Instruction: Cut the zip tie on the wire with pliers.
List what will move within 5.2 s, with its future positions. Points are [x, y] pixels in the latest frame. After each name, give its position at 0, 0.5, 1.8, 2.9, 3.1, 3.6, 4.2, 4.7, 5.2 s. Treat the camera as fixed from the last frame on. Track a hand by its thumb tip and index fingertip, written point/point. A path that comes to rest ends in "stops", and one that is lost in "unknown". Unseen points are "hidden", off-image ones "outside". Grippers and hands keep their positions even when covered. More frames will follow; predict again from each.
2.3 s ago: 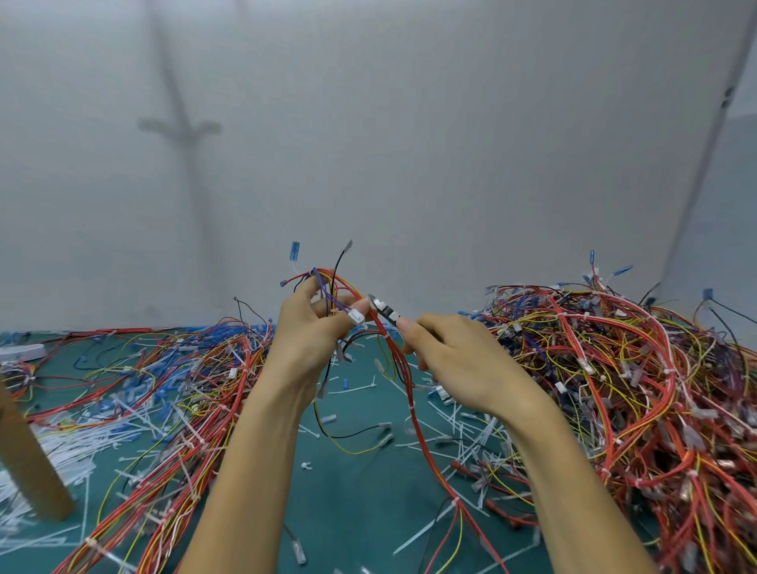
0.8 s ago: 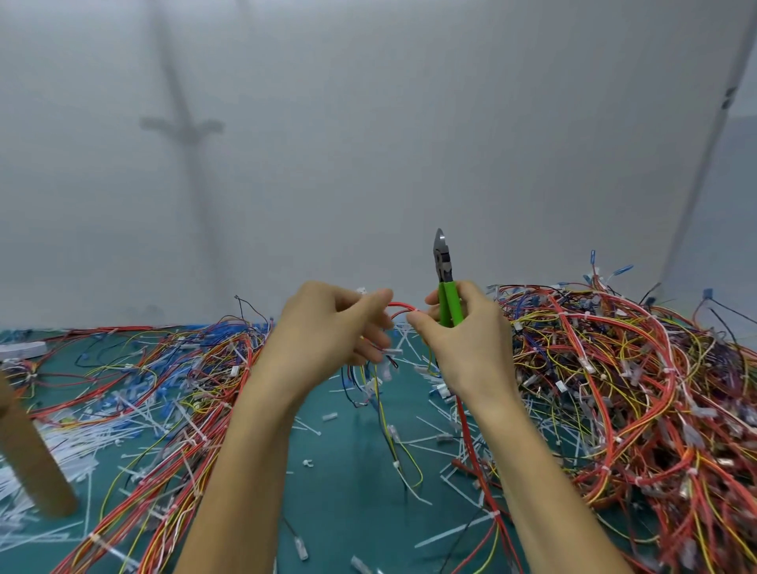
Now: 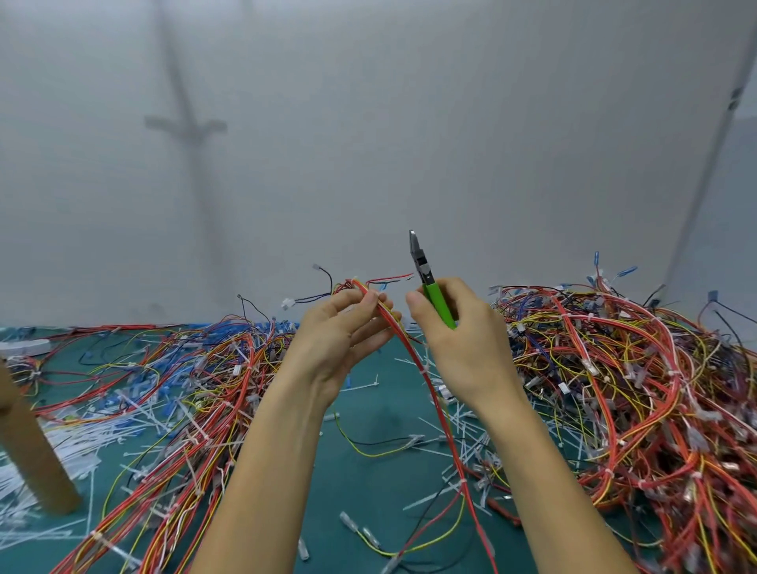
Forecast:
green-handled cutting pliers: [435, 298] [449, 269] [394, 313] [414, 320] [439, 307] [454, 304] [465, 301] [425, 349] [417, 356]
red multicolor wire harness: [400, 331] [392, 336] [383, 332] [388, 319] [399, 303] [402, 293] [382, 305] [355, 287] [353, 281]
left hand: [377, 292]/[387, 297] [370, 294]/[380, 298] [368, 289]/[380, 274] [373, 299]/[387, 290] [374, 296]/[385, 296] [425, 339]/[420, 350] [391, 309]/[401, 317] [365, 290]/[372, 292] [370, 295]/[377, 293]
right hand: [410, 288]/[416, 305] [445, 269]/[435, 296] [398, 304]/[398, 348] [383, 329]/[393, 325] [402, 319]/[413, 317] [408, 308]/[428, 307] [435, 299]/[440, 298] [413, 307]/[410, 357] [406, 312]/[402, 363]

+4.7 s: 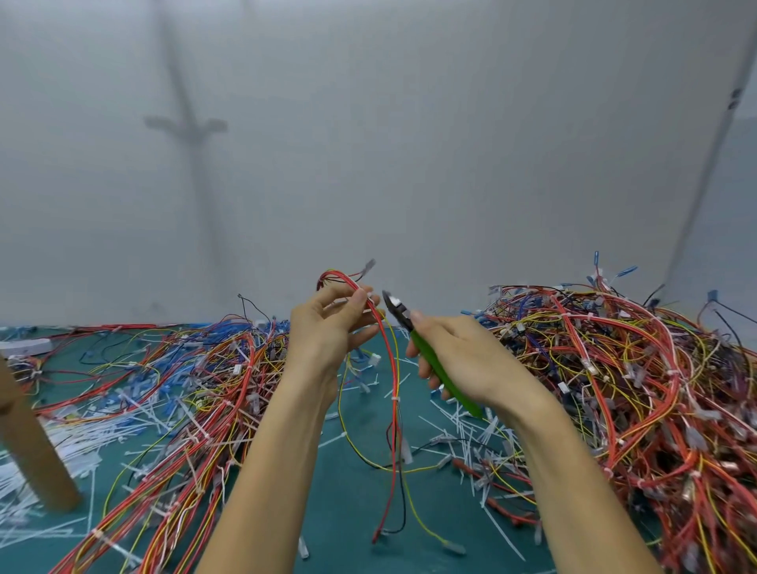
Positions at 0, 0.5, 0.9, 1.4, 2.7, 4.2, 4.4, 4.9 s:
green-handled cutting pliers: [425, 348] [416, 356] [418, 358] [419, 333] [441, 333] [409, 377] [409, 377] [406, 370]
red multicolor wire harness: [355, 286] [353, 281] [351, 281] [347, 284] [360, 335] [344, 314] stops
left hand: [365, 289]/[372, 291] [370, 294]/[377, 293] [372, 298]/[380, 297] [364, 293]/[370, 293] [350, 398]/[350, 417] [365, 324]/[368, 323] stops
right hand: [413, 307]/[410, 356] [406, 311]/[401, 362] [401, 313]/[406, 367] [376, 340]/[399, 349] [414, 340]/[416, 341] [396, 329]/[402, 389] [397, 328]/[403, 389] [399, 327]/[408, 386]

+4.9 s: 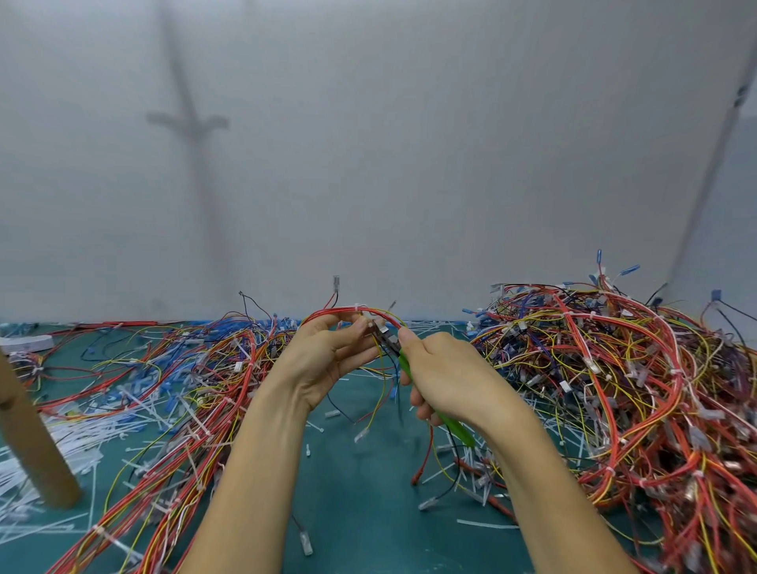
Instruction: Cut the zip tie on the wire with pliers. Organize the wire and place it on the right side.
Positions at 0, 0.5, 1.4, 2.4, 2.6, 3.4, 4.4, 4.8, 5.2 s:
green-handled cutting pliers: [407, 368] [407, 365] [425, 340] [458, 306] [464, 305] [434, 362] [429, 358] [431, 361] [433, 365]
red multicolor wire harness: [347, 310] [348, 311] [348, 315] [383, 295] [381, 293] [359, 287] [361, 287] [360, 286] [354, 291]
left hand: [370, 322]/[368, 317] [370, 322]/[370, 313] [368, 324]/[369, 321] [414, 346]/[414, 346] [409, 332]/[407, 336] [386, 311]/[387, 307] [389, 310]/[391, 305] [389, 310]/[391, 304] [375, 312]/[382, 316]
right hand: [400, 325]/[410, 384] [401, 325]/[411, 383] [408, 297]/[420, 360] [407, 320]/[431, 311] [415, 305]/[435, 307] [416, 315]/[419, 368] [417, 311]/[426, 369] [417, 313]/[420, 369] [414, 315]/[419, 372]

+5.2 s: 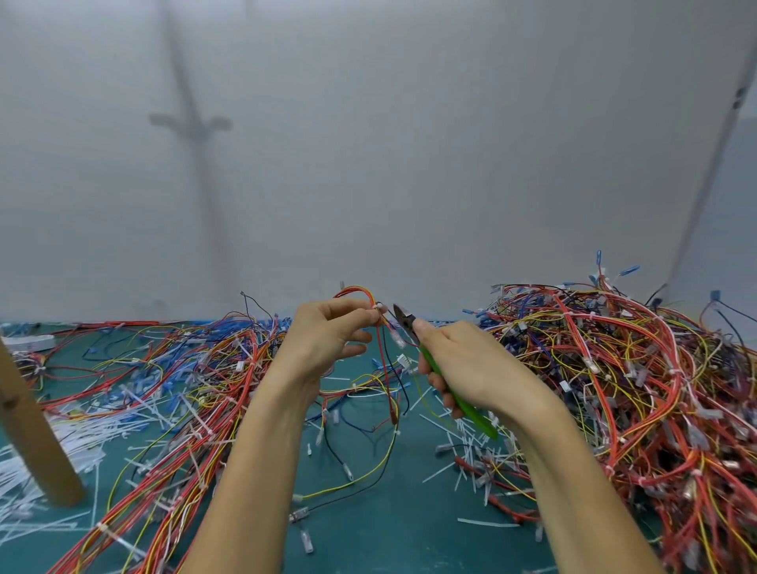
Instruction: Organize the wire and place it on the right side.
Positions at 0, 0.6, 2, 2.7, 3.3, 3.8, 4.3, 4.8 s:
green-handled cutting pliers: [434, 365] [454, 463] [468, 444] stops
red multicolor wire harness: [355, 291] [361, 350] [410, 313] [374, 364] [427, 322] [454, 324] [459, 319] [457, 309]
left hand: [376, 312]/[383, 315] [348, 323]/[356, 325] [375, 358]/[394, 362] [356, 300]/[366, 284] [418, 324]/[425, 318] [398, 330]/[415, 320] [431, 367]/[442, 348] [377, 298]/[387, 292]
right hand: [415, 315]/[420, 372] [424, 416]/[456, 395] [412, 328]/[405, 311] [427, 328]/[406, 325] [452, 271]/[441, 261] [486, 265]/[464, 248] [497, 264]/[479, 244] [495, 259]/[476, 242]

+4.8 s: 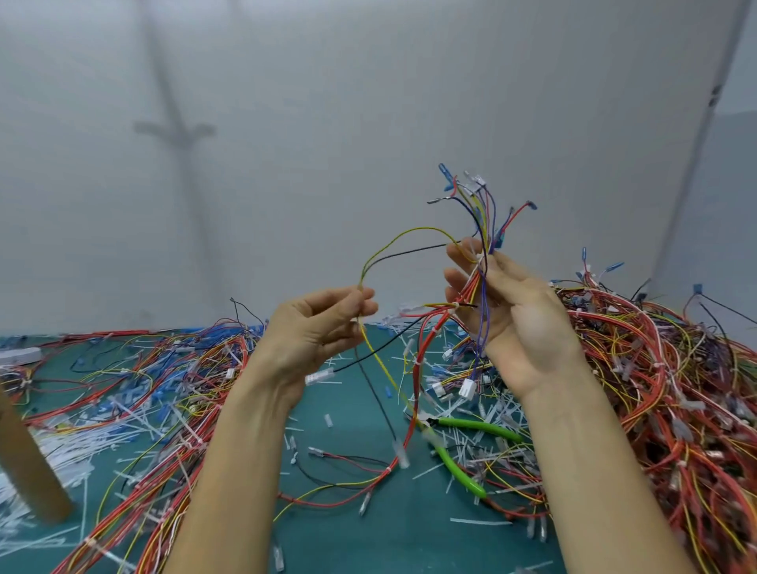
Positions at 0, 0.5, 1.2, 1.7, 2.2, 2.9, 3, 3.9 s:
red multicolor wire harness: [442, 310] [413, 302] [364, 312] [365, 301] [376, 281] [420, 239] [416, 242] [413, 262]
left hand: [362, 301]/[373, 294] [421, 348]/[425, 338] [362, 288]/[362, 274] [330, 278]/[337, 274] [313, 286]/[325, 283] [386, 295]/[403, 298] [406, 329]/[409, 327] [360, 349]/[368, 373]
right hand: [479, 259]/[459, 243] [467, 253]/[458, 236] [379, 351]/[382, 307] [391, 329]/[376, 335] [417, 306]/[385, 285] [457, 259]/[445, 238] [458, 262]/[444, 241] [473, 272]/[464, 253]

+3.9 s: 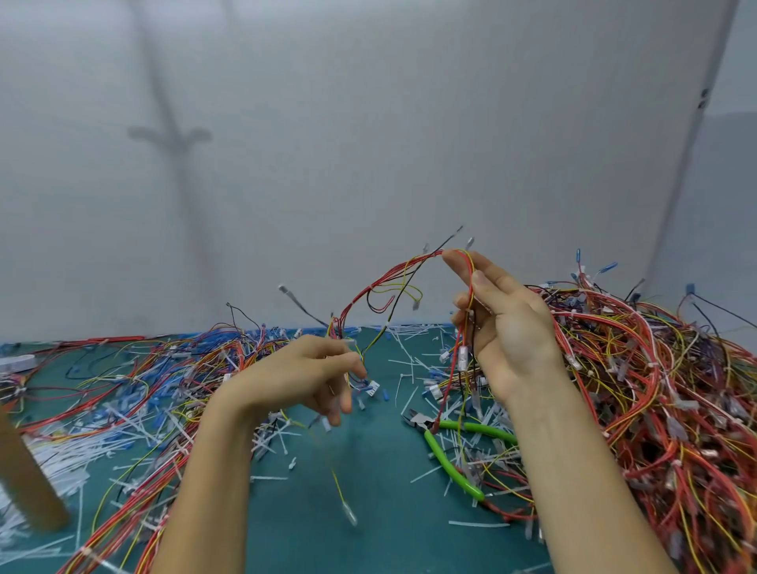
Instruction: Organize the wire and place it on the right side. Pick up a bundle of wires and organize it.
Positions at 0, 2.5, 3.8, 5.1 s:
large bunch of zip-tied wires: [177, 447] [177, 447] [245, 421] [291, 418]
left hand: [357, 353]/[365, 377] [430, 310]/[433, 295] [242, 316]/[247, 323] [314, 352]/[312, 329]
right hand: [468, 275]/[459, 256] [507, 254]/[497, 231] [406, 304]/[395, 303] [426, 310]/[412, 321]

